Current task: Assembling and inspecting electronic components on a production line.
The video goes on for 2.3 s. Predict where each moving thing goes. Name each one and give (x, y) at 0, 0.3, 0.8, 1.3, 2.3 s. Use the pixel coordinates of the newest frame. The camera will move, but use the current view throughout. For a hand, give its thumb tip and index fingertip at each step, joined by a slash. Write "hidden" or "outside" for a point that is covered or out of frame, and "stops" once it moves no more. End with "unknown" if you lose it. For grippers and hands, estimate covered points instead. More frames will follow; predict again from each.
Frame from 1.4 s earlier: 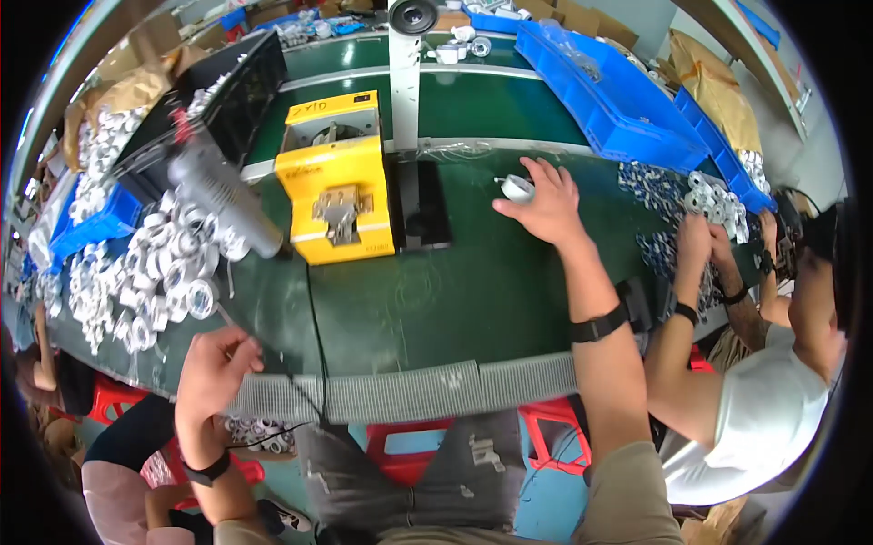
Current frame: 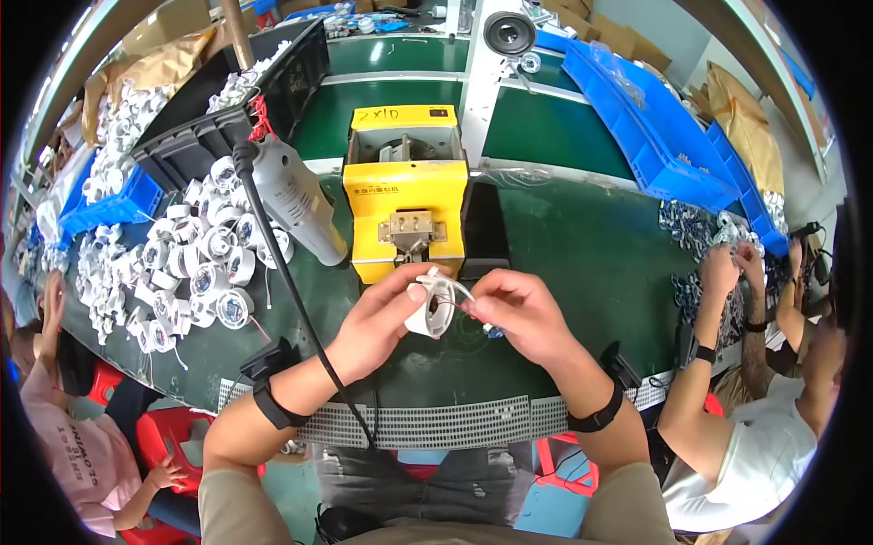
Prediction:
left hand: (420, 289)/(442, 271) (406, 268)/(444, 268) (416, 273)/(444, 264) (420, 284)/(443, 265) (430, 314)/(455, 261)
right hand: (473, 304)/(468, 304) (473, 318)/(483, 317) (467, 314)/(475, 312) (466, 304)/(477, 294) (454, 316)/(468, 301)

